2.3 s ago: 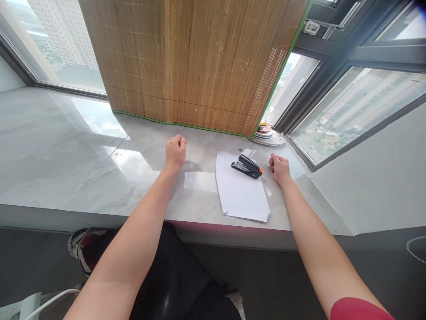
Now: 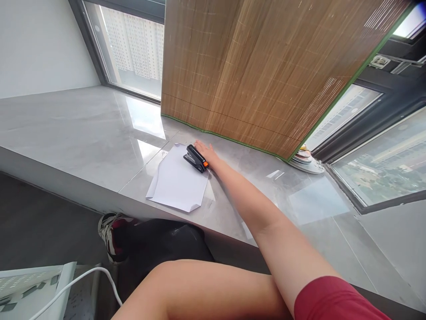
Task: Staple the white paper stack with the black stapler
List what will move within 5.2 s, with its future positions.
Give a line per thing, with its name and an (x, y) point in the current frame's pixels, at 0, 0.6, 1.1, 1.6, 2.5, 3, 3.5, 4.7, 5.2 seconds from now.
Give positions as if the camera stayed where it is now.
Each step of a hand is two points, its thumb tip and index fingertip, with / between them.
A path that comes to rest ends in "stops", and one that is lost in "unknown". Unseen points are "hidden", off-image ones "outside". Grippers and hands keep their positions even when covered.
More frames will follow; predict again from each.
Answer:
black stapler with orange button: (196, 158) (196, 158) (196, 158) (196, 158) (196, 158) (196, 158) (196, 158) hidden (240, 176)
white paper stack: (179, 179) (181, 177) (181, 177) (181, 177) (181, 177) (178, 178) (215, 192) (245, 205) (245, 205)
right hand: (194, 151)/(192, 145) (229, 170)/(239, 178) (231, 172)/(240, 178) (232, 171)/(241, 178) (201, 188)/(194, 185) (184, 190)/(174, 180) (222, 207)/(209, 193) unknown

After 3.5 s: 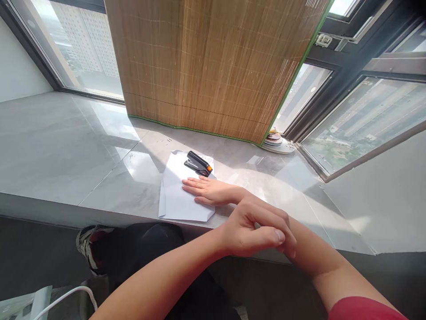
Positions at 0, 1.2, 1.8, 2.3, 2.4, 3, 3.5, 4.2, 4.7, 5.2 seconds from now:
black stapler with orange button: (198, 164) hidden (216, 168) (220, 170) (221, 171) (221, 171) (222, 171) (216, 169) (216, 163) (219, 158)
white paper stack: (186, 188) (216, 195) stops
left hand: (294, 238)/(287, 259) (223, 163)/(236, 172) (197, 163)/(198, 164) (203, 180)/(199, 168) (204, 182)/(199, 167) (203, 179)/(199, 168) (196, 183)/(194, 171) (196, 185)/(193, 168) (182, 156)/(191, 152) (189, 164)/(185, 156)

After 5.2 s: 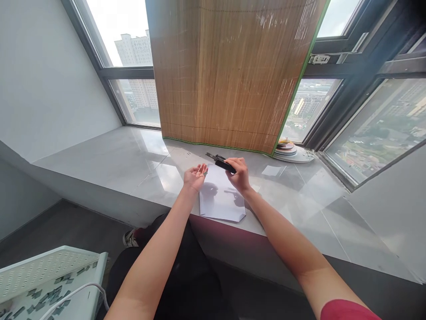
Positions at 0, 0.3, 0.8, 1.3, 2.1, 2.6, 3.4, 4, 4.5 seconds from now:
black stapler with orange button: (224, 164) (223, 173) stops
small strip of staples: (198, 174) (196, 172) (216, 166) (236, 160) (266, 167) (267, 172) hidden hidden hidden
left hand: (200, 169)/(198, 163) (200, 173)/(193, 162) (220, 170)/(211, 163) (206, 163)/(204, 161) (183, 172)/(180, 168) (183, 173)/(181, 170) (189, 159)/(192, 155) (190, 156)/(192, 155) (192, 162)/(195, 161)
right hand: (227, 168)/(223, 164) (224, 177)/(223, 174) (220, 173)/(217, 173) (239, 162)/(238, 164) (269, 167)/(266, 165) (271, 187)/(268, 187) (264, 178)/(261, 172) stops

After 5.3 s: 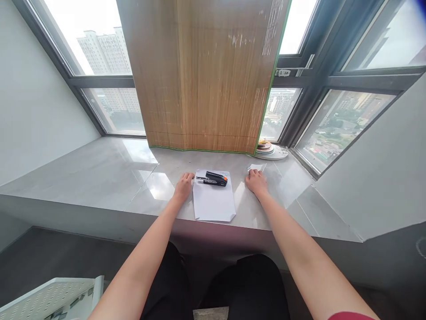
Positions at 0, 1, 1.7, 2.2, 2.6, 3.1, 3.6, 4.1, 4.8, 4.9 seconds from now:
black stapler with orange button: (214, 179) (214, 178) (214, 177) (214, 177) (213, 179) (221, 170) (241, 162) (240, 167) (237, 170) (236, 170)
left hand: (188, 180)/(195, 178) (200, 178)/(203, 177) (201, 177)/(203, 176) (197, 177)/(198, 176) (204, 183)/(205, 175) (202, 180)/(204, 178) (201, 177)/(204, 175) (219, 170)/(220, 171) (221, 169)/(225, 171) (221, 169)/(226, 172)
right hand: (250, 176)/(248, 174) (215, 179)/(215, 175) (216, 179)/(215, 175) (216, 179)/(215, 175) (214, 181)/(213, 176) (223, 174)/(222, 167) (242, 162)/(241, 156) (241, 169)/(237, 163) (235, 170)/(230, 166) (234, 170)/(229, 165)

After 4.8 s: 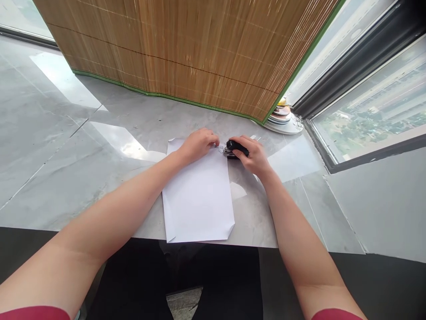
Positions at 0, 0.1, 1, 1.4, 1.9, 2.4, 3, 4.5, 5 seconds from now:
black stapler with orange button: (236, 149) (235, 148) (229, 147) (228, 147) (224, 147) (240, 141) (243, 142) (208, 167) (225, 166)
white paper stack: (198, 191) (197, 191) (197, 192) (198, 192) (197, 191) (198, 192) (197, 193) (197, 192) (216, 190)
left hand: (211, 142)/(217, 148) (212, 143)/(219, 148) (211, 144)/(218, 149) (212, 144)/(218, 149) (213, 144)/(218, 149) (210, 143)/(218, 147) (218, 150)/(217, 148) (182, 99)/(174, 122) (188, 101)/(193, 109)
right hand: (234, 150)/(227, 141) (233, 149)/(225, 140) (229, 149)/(219, 140) (229, 150)/(218, 140) (226, 151)/(215, 146) (243, 143)/(237, 135) (243, 145)/(244, 138) (242, 137)/(249, 151) (230, 177)/(235, 170)

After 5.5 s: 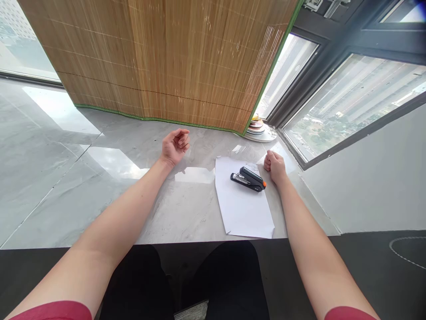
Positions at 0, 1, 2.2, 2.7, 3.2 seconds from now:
black stapler with orange button: (249, 179) (249, 179) (249, 179) (235, 180) (154, 180)
white paper stack: (243, 198) (243, 198) (240, 197) (229, 197) (148, 199)
left hand: (182, 126)/(186, 134) (196, 143)/(203, 151) (199, 135)/(199, 147) (139, 173)/(143, 163) (100, 187)/(87, 180)
right hand: (265, 151)/(270, 160) (259, 158)/(266, 162) (235, 162)/(232, 155) (225, 164)/(222, 153) (153, 162)/(149, 151)

